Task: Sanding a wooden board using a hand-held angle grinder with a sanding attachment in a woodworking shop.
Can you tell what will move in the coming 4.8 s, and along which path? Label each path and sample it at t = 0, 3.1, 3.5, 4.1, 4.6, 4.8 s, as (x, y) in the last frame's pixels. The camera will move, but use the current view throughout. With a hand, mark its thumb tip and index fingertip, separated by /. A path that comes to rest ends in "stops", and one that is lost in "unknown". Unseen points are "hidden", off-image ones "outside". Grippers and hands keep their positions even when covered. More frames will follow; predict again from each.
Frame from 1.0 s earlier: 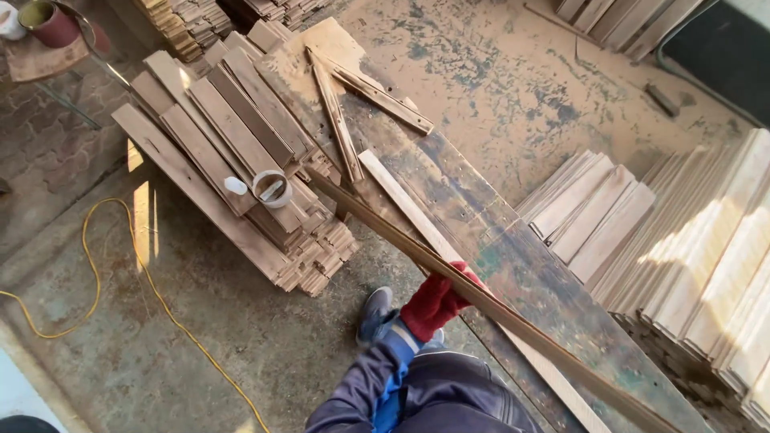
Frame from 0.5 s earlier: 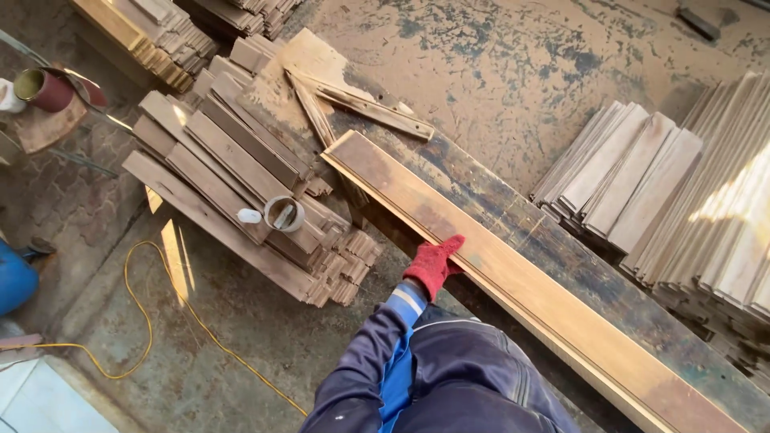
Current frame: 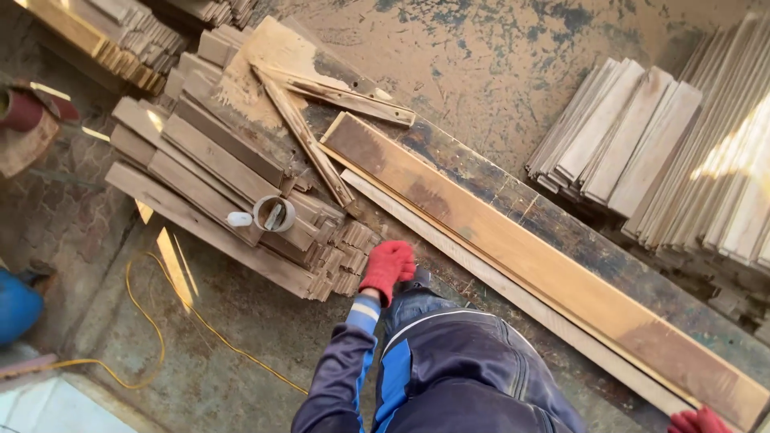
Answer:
teal and silver angle grinder with sanding disc: hidden hidden (641, 401) (361, 263) (386, 260) (393, 258)
left hand: (411, 249)/(408, 247) (437, 311)/(420, 298) (463, 372)/(483, 324) (358, 299)/(367, 255) (370, 267)/(383, 271) (376, 265)/(395, 265)

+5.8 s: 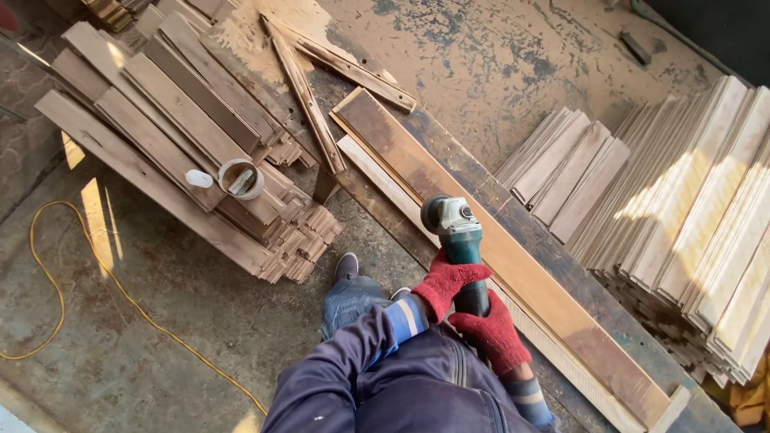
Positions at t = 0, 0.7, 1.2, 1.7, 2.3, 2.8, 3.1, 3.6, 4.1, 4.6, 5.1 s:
teal and silver angle grinder with sanding disc: (462, 249) (442, 217) (443, 212) (492, 249) (462, 232) (389, 149) (401, 146) (387, 137) (400, 155) (442, 176) (523, 269)
left hand: (483, 272)/(472, 252) (452, 240)/(450, 226) (462, 239)/(450, 228) (498, 279)/(492, 272) (465, 259)/(460, 254) (410, 169)/(401, 167) (423, 165)/(414, 163) (411, 153)/(401, 153) (426, 169)/(417, 168) (457, 200)/(451, 195) (523, 297)/(509, 289)
right hand: (456, 320)/(465, 298) (412, 265)/(430, 259) (420, 262)/(441, 256) (459, 299)/(470, 293) (424, 280)/(438, 277) (364, 198)/(385, 194) (374, 194)/(391, 193) (371, 188)/(387, 184) (382, 200)/(396, 200) (417, 226)/(427, 227) (476, 307)/(480, 307)

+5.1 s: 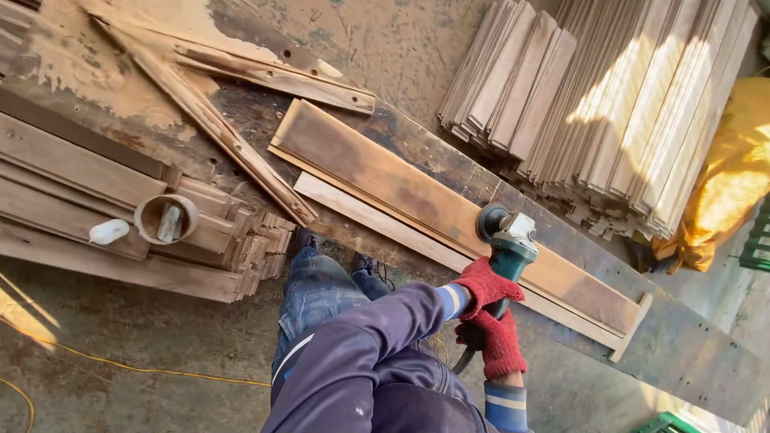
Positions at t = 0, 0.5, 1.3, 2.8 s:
teal and silver angle grinder with sanding disc: (508, 261) (403, 199) (417, 204) (359, 194)
left hand: (518, 299)/(495, 279) (431, 225)/(412, 210) (448, 230)/(430, 215) (389, 214)/(375, 200)
right hand: (474, 313)/(473, 305) (390, 268)/(404, 256) (406, 273)/(417, 264) (345, 270)/(361, 253)

